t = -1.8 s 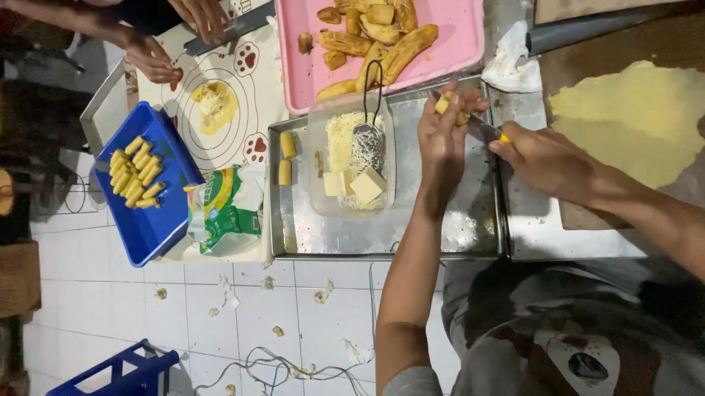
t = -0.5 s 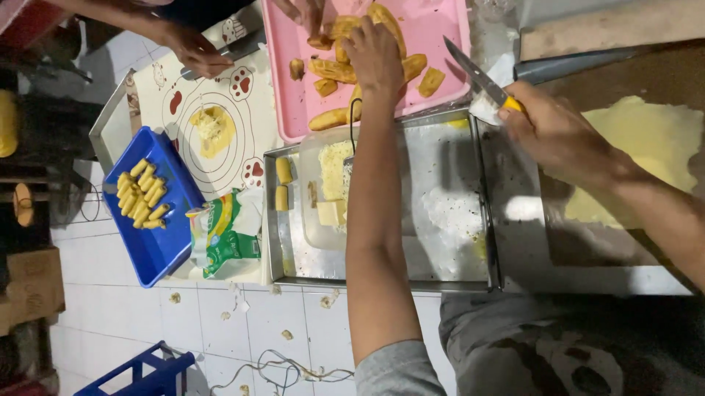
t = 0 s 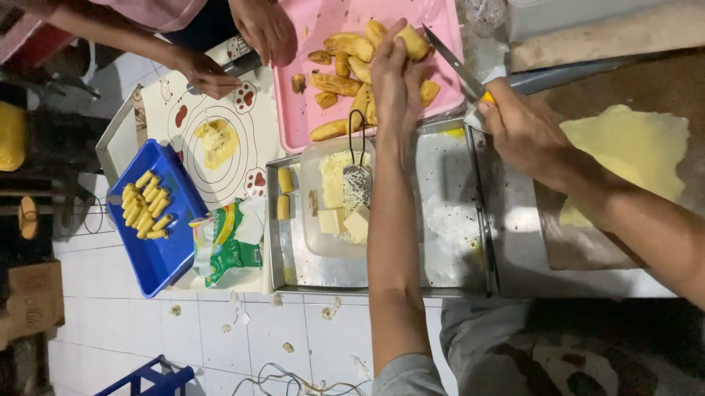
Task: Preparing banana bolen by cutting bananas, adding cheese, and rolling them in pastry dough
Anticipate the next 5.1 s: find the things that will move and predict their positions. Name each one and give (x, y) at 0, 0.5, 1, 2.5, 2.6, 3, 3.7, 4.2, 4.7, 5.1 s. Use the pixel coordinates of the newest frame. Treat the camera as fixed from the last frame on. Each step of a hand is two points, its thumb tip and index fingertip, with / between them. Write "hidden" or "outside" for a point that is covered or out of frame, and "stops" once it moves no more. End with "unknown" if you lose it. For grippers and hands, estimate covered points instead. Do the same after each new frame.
yellow-handled knife: (471, 82) (467, 92) (459, 107) hidden hidden hidden hidden hidden hidden hidden
slit yellow banana piece: (413, 43) (432, 63) (427, 75) (424, 191) (420, 194) (393, 207) (339, 232) (318, 190) (328, 180) (331, 177)
left hand: (399, 41)/(403, 19) (417, 58)/(419, 35) (420, 62)/(422, 49) (438, 201)/(425, 177) (436, 206)/(420, 179) (449, 222)/(441, 201) (356, 243)/(334, 215) (333, 195)/(311, 181) (345, 187)/(323, 172) (344, 188)/(326, 166)
right hand: (485, 104)/(486, 105) (478, 110)/(488, 112) (481, 122)/(479, 119) (375, 99)/(381, 99) (359, 122)/(361, 119) (325, 192)/(324, 173) (332, 170)/(331, 176) (327, 165)/(318, 154) (333, 172)/(332, 164) (344, 172)/(328, 166)

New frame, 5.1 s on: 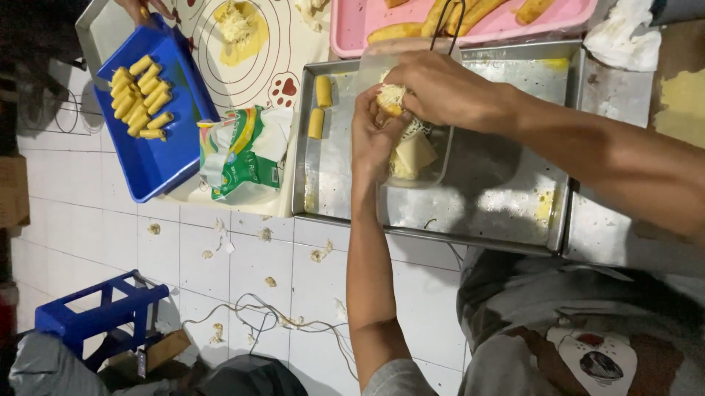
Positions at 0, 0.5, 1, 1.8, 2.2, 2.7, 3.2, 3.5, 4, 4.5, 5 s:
left hand: (405, 119)/(386, 87) (378, 105)/(381, 86) (379, 103)/(380, 82) (380, 105)/(377, 80) (382, 104)/(382, 82) (380, 105)/(382, 84) (383, 104)/(389, 81) (379, 107)/(381, 83) (379, 106)/(383, 85) (374, 102)/(376, 79) (381, 109)/(386, 88)
right hand: (415, 98)/(394, 86) (410, 87)/(396, 73) (412, 81)/(391, 83) (408, 92)/(397, 85) (409, 97)/(385, 84) (409, 99)/(394, 89) (403, 82)/(394, 82) (415, 92)/(408, 82) (410, 114)/(384, 86) (415, 78)/(396, 59) (398, 67)/(404, 75)

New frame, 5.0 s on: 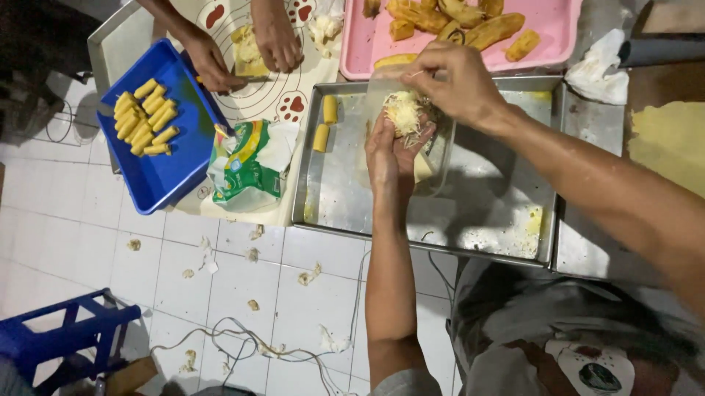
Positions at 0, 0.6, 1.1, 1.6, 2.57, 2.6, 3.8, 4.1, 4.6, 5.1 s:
slit yellow banana piece: (401, 114) (400, 113) (398, 117) (406, 116) hidden hidden (690, 181) (686, 175) (700, 174) outside
clump of grated cheese: (404, 110) (404, 108) (406, 113) (409, 114) hidden hidden hidden (703, 156) (704, 169) outside
left hand: (389, 121)/(394, 103) (386, 117)/(395, 101) (380, 123)/(387, 107) (386, 124)/(392, 108) (401, 131)/(403, 91) (405, 132)/(407, 96) (604, 168)/(613, 141) (618, 175)/(650, 147) (662, 192)/(681, 165) (633, 171)/(655, 143)
right hand: (408, 82)/(412, 90) (422, 90)/(408, 82) (425, 124)/(393, 88) (422, 131)/(387, 94) (411, 118)/(403, 102) (414, 119)/(405, 104) (699, 190)/(669, 161) (702, 190)/(663, 157) (704, 194)/(689, 147) (690, 140)/(695, 100)

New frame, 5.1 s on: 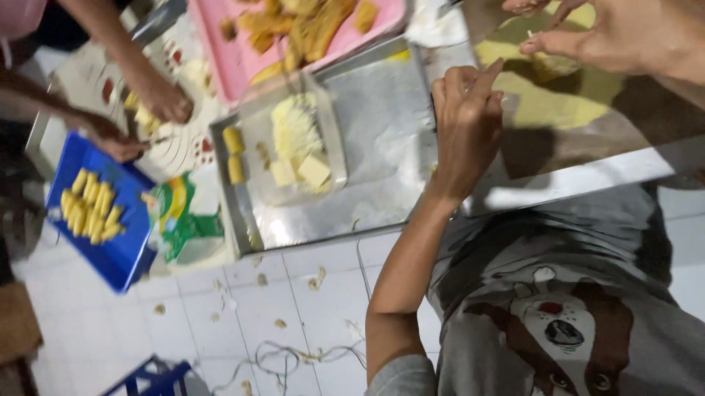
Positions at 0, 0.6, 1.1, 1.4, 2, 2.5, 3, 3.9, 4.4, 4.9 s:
thin yellow pastry dough sheet: (548, 68) (548, 68) (548, 68) (548, 68) (548, 68) (548, 68) (548, 68) (558, 85) stops
left hand: (498, 96)/(500, 63) (306, 142)/(268, 120) (455, 118)/(452, 89) (486, 117)/(492, 87) (497, 107)/(493, 79) (496, 107)/(492, 76) (495, 104)/(499, 75) (501, 95)/(498, 72) (493, 90)/(495, 74) (501, 93)/(495, 75)
right hand: (530, 47)/(518, 5) (328, 116)/(281, 108) (526, 55)/(490, 56) (517, 58)/(493, 60) (509, 58)/(494, 63) (511, 66)/(486, 74) (509, 66)/(499, 68) (514, 65)/(505, 68) (515, 68)/(506, 71) (514, 72)/(507, 74)

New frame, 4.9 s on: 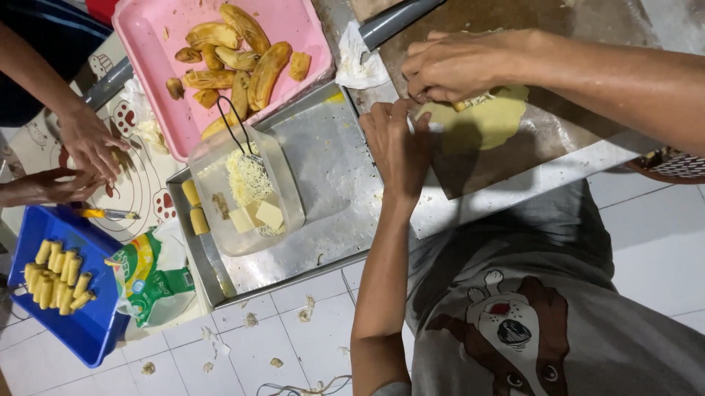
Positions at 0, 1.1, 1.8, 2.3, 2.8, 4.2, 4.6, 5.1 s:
thin yellow pastry dough sheet: (471, 103) (486, 73) (497, 71) (505, 67) (505, 70) (495, 74) (493, 76) (499, 76)
left hand: (421, 119)/(412, 105) (430, 101)/(439, 91) (443, 95)/(447, 88) (457, 84)/(463, 83) (468, 72)/(479, 69) (482, 91)/(487, 60) (489, 84)/(491, 67) (484, 84)/(483, 61)
right hand: (434, 97)/(428, 99) (449, 109)/(450, 112) (464, 98)/(470, 106) (481, 98)/(486, 100) (492, 96)/(496, 94) (498, 80)/(496, 74) (511, 71)/(505, 60) (531, 48)/(518, 38)

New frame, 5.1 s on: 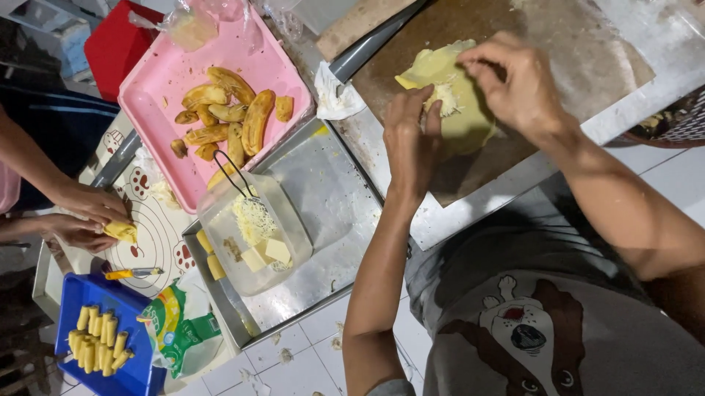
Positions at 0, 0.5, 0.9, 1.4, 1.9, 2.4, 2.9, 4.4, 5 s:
thin yellow pastry dough sheet: (451, 97) (456, 106) (458, 107) (460, 114) (460, 114) (461, 116) (459, 115) (432, 110) (431, 107)
left hand: (437, 107)/(430, 87) (421, 73)/(425, 46) (451, 60)/(453, 48) (465, 60)/(462, 59) (458, 69)/(464, 55) (461, 66)/(462, 65) (457, 64)/(464, 65) (430, 111)/(422, 102) (429, 102)/(428, 103)
right hand: (476, 66)/(461, 60) (475, 54)/(470, 46) (476, 51)/(474, 46) (476, 65)/(483, 54) (484, 67)/(480, 61) (488, 72)/(488, 68) (485, 80)/(484, 83) (440, 96)/(436, 96) (441, 110)/(434, 93)

